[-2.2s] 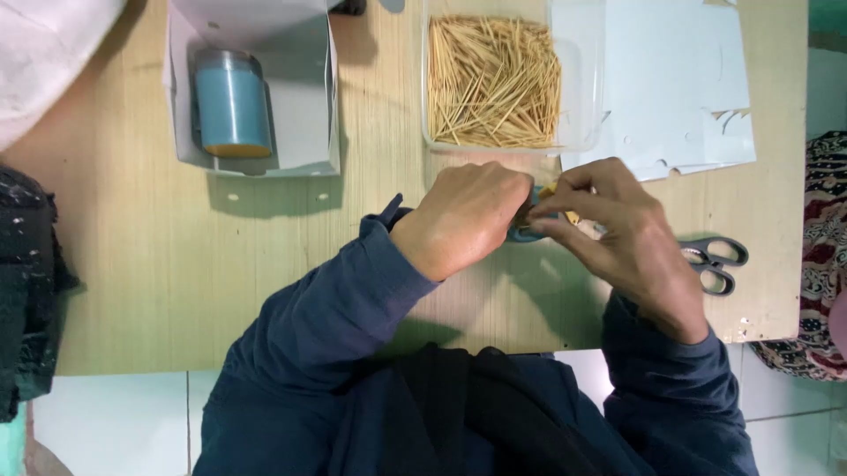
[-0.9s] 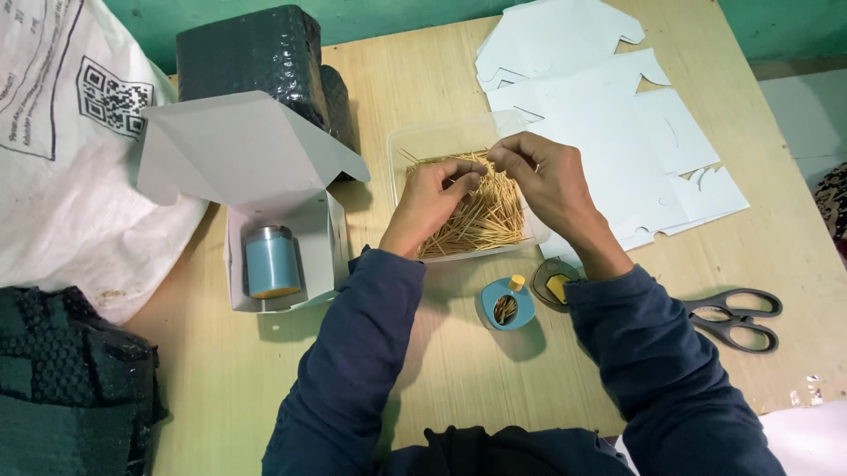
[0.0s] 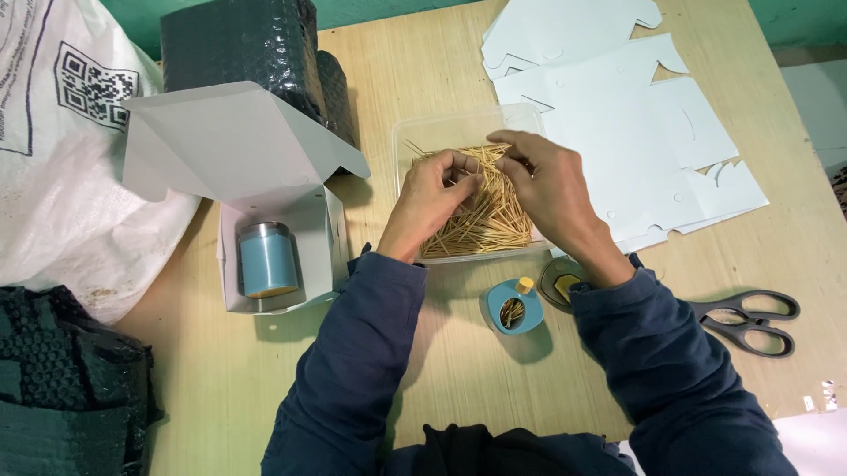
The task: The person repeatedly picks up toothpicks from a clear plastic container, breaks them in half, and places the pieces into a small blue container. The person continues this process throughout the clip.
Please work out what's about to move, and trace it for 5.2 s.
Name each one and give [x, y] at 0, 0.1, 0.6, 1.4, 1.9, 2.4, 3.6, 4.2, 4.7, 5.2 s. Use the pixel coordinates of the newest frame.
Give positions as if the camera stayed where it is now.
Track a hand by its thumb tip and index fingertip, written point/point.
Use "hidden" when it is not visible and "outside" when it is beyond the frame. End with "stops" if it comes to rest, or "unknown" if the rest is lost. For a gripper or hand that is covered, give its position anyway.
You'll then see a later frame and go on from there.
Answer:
small bunch of toothpicks: [476, 176] [478, 178] [484, 184] [480, 176] [490, 169] [482, 169] [487, 173] [487, 174] [509, 227] [526, 311]
left hand: [483, 176]/[478, 169] [484, 176]/[480, 170] [488, 185]/[483, 185] [479, 171]/[480, 169] [488, 178]/[484, 176] [480, 170]/[478, 171] [499, 189]/[492, 192] [497, 187]/[491, 192] [510, 239]/[507, 245] [509, 295]/[516, 298]
right hand: [501, 162]/[490, 140] [499, 160]/[496, 132] [502, 145]/[502, 124] [493, 176]/[495, 175] [501, 156]/[496, 154] [499, 167]/[501, 167] [485, 162]/[484, 152] [483, 163]/[479, 144] [511, 224]/[516, 213] [525, 316]/[525, 307]

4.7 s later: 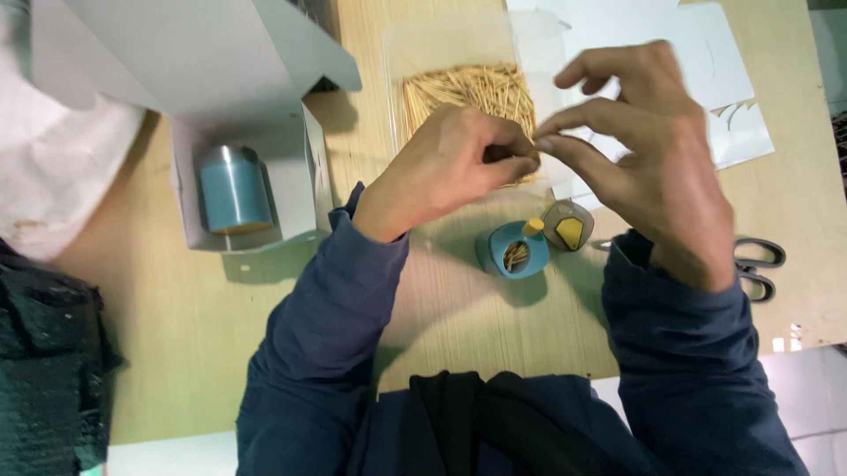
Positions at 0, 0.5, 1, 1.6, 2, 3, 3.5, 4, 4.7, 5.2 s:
small bunch of toothpicks: [535, 149] [536, 248] [523, 260] hidden hidden hidden hidden hidden hidden hidden
small bunch of toothpicks: hidden hidden hidden hidden hidden hidden [508, 102] [523, 91] [514, 101] [508, 92]
left hand: [534, 163]/[527, 172] [515, 230]/[523, 234] [506, 240]/[509, 245] [476, 116]/[480, 123] [477, 113]/[478, 116] [475, 95]/[477, 95] [484, 107]/[480, 112] [510, 118]/[503, 122] [519, 124]/[499, 134] [493, 96]/[487, 110]
right hand: [539, 145]/[546, 131] [540, 253]/[542, 243] [516, 268]/[522, 267] [518, 101]/[513, 89] [499, 107]/[500, 96] [508, 107]/[512, 110] [523, 84]/[515, 89] [532, 60]/[530, 72] [519, 71]/[523, 79] [522, 81]/[515, 78]

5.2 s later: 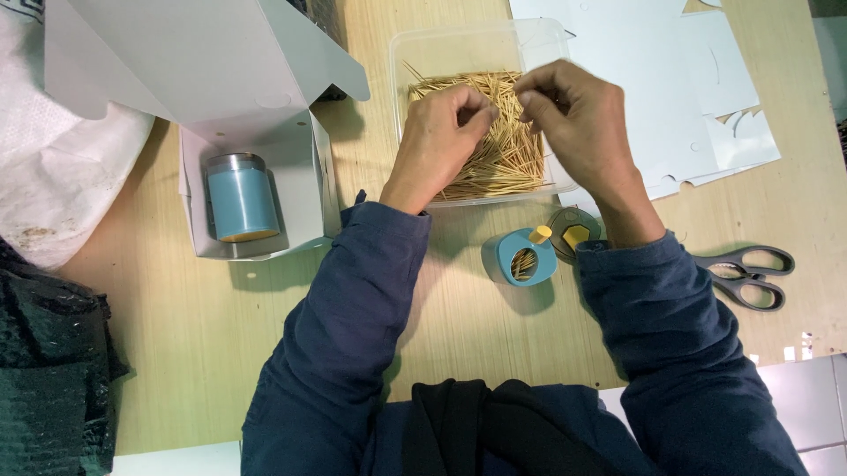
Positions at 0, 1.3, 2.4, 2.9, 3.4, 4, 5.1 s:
small bunch of toothpicks: [511, 106] [506, 118] [551, 195] [531, 258] [525, 262] hidden hidden
left hand: [496, 110]/[491, 124] [516, 120]/[500, 133] [540, 199]/[550, 207] [515, 241]/[521, 244] [516, 243]/[515, 253] [481, 114]/[481, 120] [491, 124]/[488, 131]
right hand: [524, 96]/[518, 93] [507, 103]/[514, 98] [560, 173]/[574, 168] [533, 261]/[541, 253] [520, 264]/[525, 261] [533, 124]/[531, 117] [536, 90]/[523, 98]

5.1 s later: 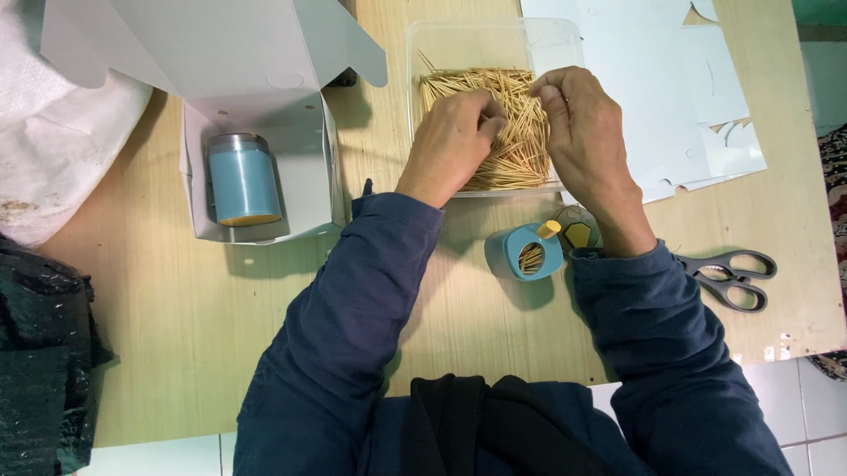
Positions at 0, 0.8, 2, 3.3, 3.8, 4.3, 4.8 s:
left hand: [503, 120]/[499, 126] [513, 124]/[507, 128] [489, 87]/[486, 93] [499, 85]/[497, 89] [502, 89]/[501, 91] [518, 103]/[515, 118] [537, 110]/[535, 122]
right hand: [552, 88]/[537, 95] [544, 87]/[543, 94] [510, 119]/[502, 115] [502, 140]/[504, 130] [534, 92]/[529, 97] [538, 67]/[541, 75] [546, 71]/[540, 76]

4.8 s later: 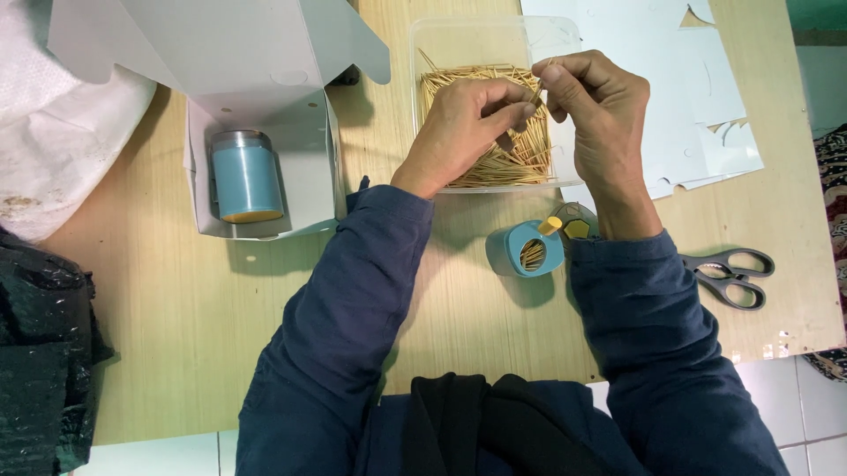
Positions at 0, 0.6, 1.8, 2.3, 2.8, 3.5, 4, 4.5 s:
small bunch of toothpicks: [536, 97] [570, 158] [537, 252] [526, 256] hidden hidden hidden hidden
left hand: [538, 108]/[536, 120] [581, 167]/[574, 166] [510, 238]/[521, 239] [508, 237]/[514, 238] [509, 179]/[502, 187] [467, 126]/[485, 117] [487, 130]/[483, 128] [477, 123]/[478, 123]
right hand: [547, 69]/[541, 74] [575, 126]/[584, 128] [550, 253]/[557, 241] [529, 258]/[538, 251] [541, 151]/[543, 148] [498, 99]/[493, 96] [501, 96]/[492, 94] [511, 114]/[494, 102]

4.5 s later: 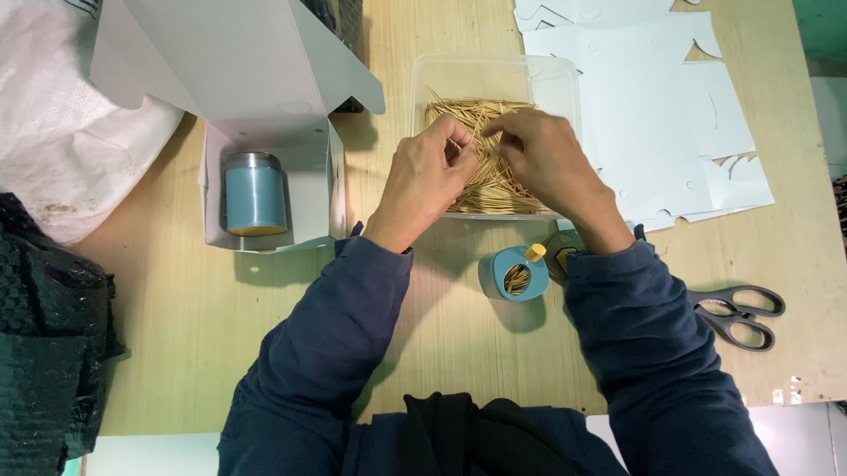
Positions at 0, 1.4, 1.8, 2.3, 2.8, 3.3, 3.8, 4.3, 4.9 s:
small bunch of toothpicks: [476, 140] [478, 156] [473, 144] [481, 146] [506, 121] [501, 134] [531, 187] [536, 267] [515, 277]
left hand: [464, 152]/[466, 152] [480, 158]/[474, 168] [470, 149]/[464, 154] [474, 152]/[475, 154] [478, 147]/[473, 157] [493, 157]/[488, 171] [520, 211]/[521, 213] [517, 268]/[505, 283] [504, 264]/[503, 271]
right hand: [501, 144]/[486, 132] [508, 110]/[504, 68] [498, 134]/[488, 131] [485, 141]/[489, 139] [510, 99]/[517, 120] [508, 107]/[515, 119] [536, 166]/[543, 161] [542, 263]/[547, 259] [509, 274]/[518, 272]

